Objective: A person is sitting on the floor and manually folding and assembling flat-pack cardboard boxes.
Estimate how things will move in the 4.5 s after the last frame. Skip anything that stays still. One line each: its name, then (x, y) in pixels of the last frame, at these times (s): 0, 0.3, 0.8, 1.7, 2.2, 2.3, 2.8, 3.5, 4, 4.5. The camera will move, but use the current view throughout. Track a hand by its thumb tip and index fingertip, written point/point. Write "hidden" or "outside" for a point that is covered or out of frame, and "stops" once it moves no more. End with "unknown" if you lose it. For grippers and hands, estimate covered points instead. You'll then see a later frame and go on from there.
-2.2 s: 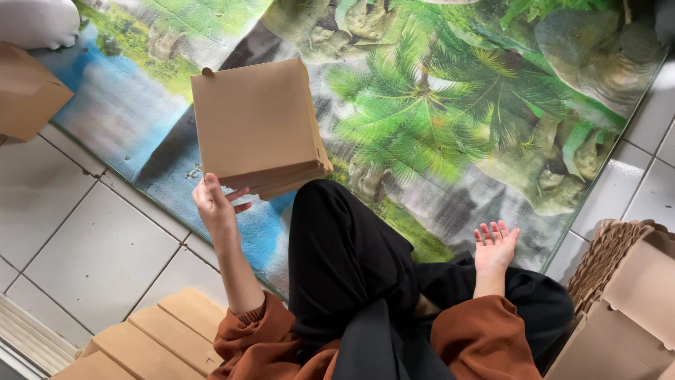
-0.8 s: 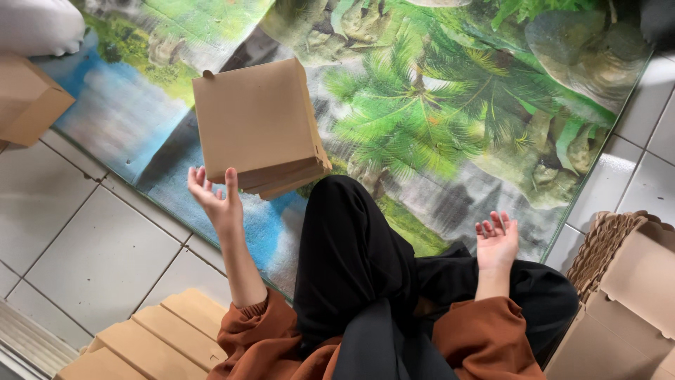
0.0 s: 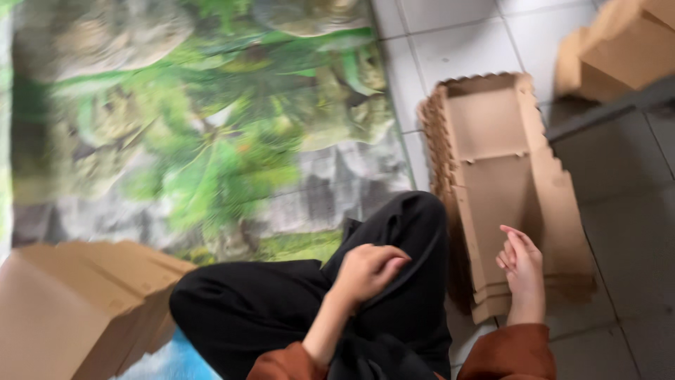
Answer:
brown scalloped cardboard box blank: (501, 185) (501, 185) (497, 164) (501, 157) (497, 154) (482, 166) (495, 169) (329, 84) (259, 135) (251, 129)
left hand: (402, 258)/(407, 258) (506, 257)/(508, 248) (460, 241)/(463, 230) (470, 222)/(461, 214) (466, 215)/(452, 209) (454, 225)/(450, 221) (468, 226)/(470, 200) (279, 169)/(271, 141) (249, 198)/(239, 185) (249, 199)/(244, 177)
right hand: (511, 234)/(503, 227) (494, 258)/(492, 238) (465, 249)/(471, 238) (494, 229)/(490, 227) (496, 225)/(490, 220) (536, 235)/(539, 225) (550, 242)/(556, 247) (400, 159)/(424, 131) (320, 189)/(323, 171) (325, 187)/(316, 180)

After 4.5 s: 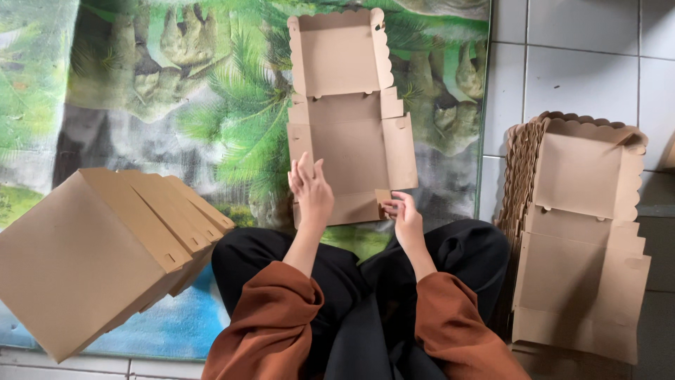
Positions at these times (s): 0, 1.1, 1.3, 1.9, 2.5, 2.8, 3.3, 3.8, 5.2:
left hand: (316, 187)/(320, 163) (372, 212)/(383, 195) (372, 211)/(383, 193) (378, 211)/(385, 194) (368, 221)/(381, 205) (290, 212)/(276, 196) (330, 253)/(334, 222) (336, 246)/(333, 222) (321, 241)/(324, 222)
right hand: (399, 206)/(392, 194) (391, 225)/(388, 209) (393, 224)/(390, 203) (392, 238)/(390, 230) (389, 238)/(386, 238) (393, 236)/(386, 227) (387, 236)/(380, 217) (355, 237)/(337, 230) (327, 222)/(311, 215)

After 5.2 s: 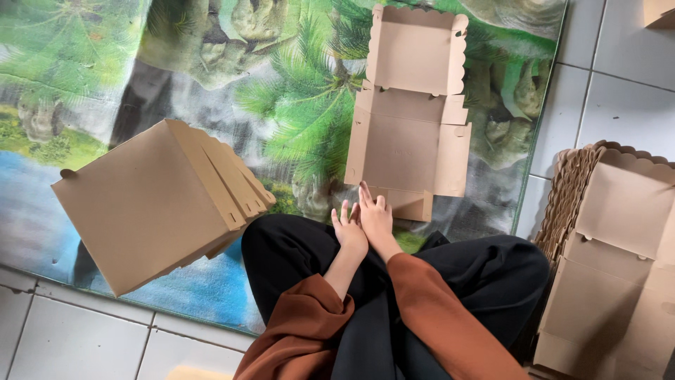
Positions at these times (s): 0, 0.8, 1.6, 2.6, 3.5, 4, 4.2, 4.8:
brown scalloped cardboard box blank: (407, 114) (405, 114) (405, 114) (412, 119) (416, 123) (418, 129) (419, 131) (413, 132)
left hand: (357, 228)/(361, 211) (357, 226)/(359, 209) (358, 225)/(359, 206) (384, 220)/(364, 202) (362, 217)/(349, 202) (398, 222)/(387, 214) (382, 223)/(378, 211) (384, 216)/(376, 219)
right hand: (364, 211)/(349, 202) (365, 220)/(350, 210) (369, 230)/(355, 218) (422, 234)/(432, 206) (426, 225)/(422, 202) (430, 221)/(416, 214) (430, 220)/(420, 214) (429, 211)/(433, 199)

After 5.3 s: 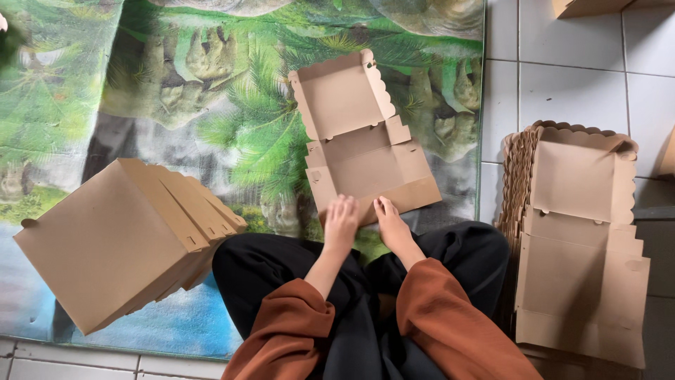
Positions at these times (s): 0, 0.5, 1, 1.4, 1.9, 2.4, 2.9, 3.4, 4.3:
left hand: (353, 213)/(355, 203) (372, 232)/(371, 213) (369, 233)/(369, 213) (362, 236)/(359, 214) (352, 236)/(352, 216) stops
right hand: (386, 225)/(377, 202) (388, 239)/(373, 210) (387, 232)/(381, 204) (408, 222)/(409, 193) (392, 221)/(388, 200) (374, 232)/(364, 211) (373, 235)/(360, 213) (408, 214)/(406, 189) (365, 239)/(357, 216)

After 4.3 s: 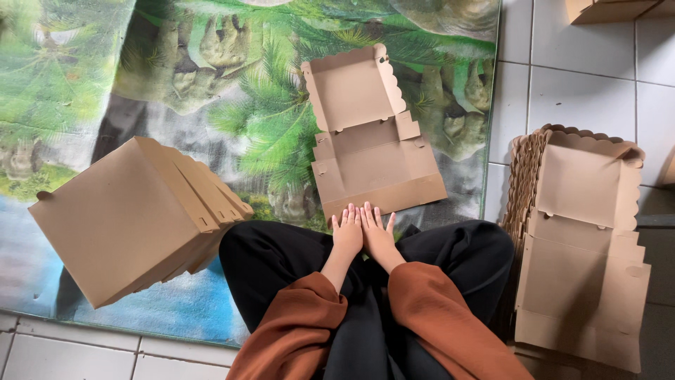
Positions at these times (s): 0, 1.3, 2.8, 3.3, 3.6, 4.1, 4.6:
brown scalloped cardboard box blank: (365, 137) (365, 134) (332, 167) (341, 168) stops
left hand: (353, 231)/(357, 209) (337, 214)/(332, 202) (343, 216)/(348, 212) (357, 215)/(361, 211) (366, 208)/(356, 201) (367, 218)/(370, 201) (364, 225)/(369, 208)
right hand: (367, 232)/(361, 209) (398, 214)/(394, 204) (418, 202)/(422, 164) (394, 217)/(381, 210) (390, 225)/(376, 205) (385, 224)/(376, 192) (373, 216)/(365, 188)

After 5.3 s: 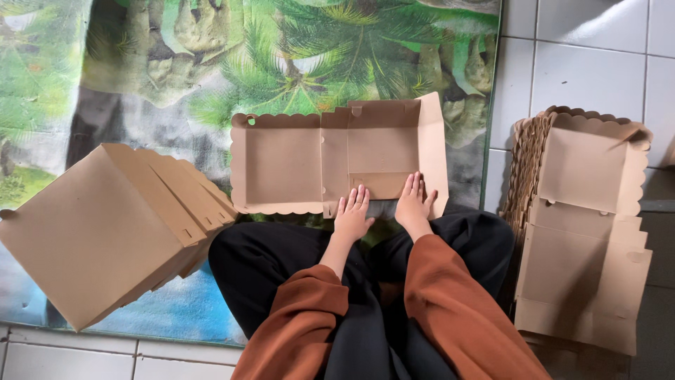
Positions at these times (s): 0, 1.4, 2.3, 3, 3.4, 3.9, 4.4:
brown scalloped cardboard box blank: (339, 159) (339, 158) (340, 158) (338, 156) (341, 148) (343, 145) (362, 151)
left hand: (374, 220)/(367, 192) (361, 225)/(367, 191) (356, 215)/(365, 191) (364, 217)/(358, 194) (364, 212)/(366, 188) (368, 205)/(370, 182) (349, 211)/(360, 202)
right hand: (409, 207)/(412, 176) (403, 217)/(397, 195) (417, 214)/(415, 192) (402, 210)/(395, 182) (384, 213)/(369, 188) (385, 210)/(373, 185) (393, 230)/(384, 214)

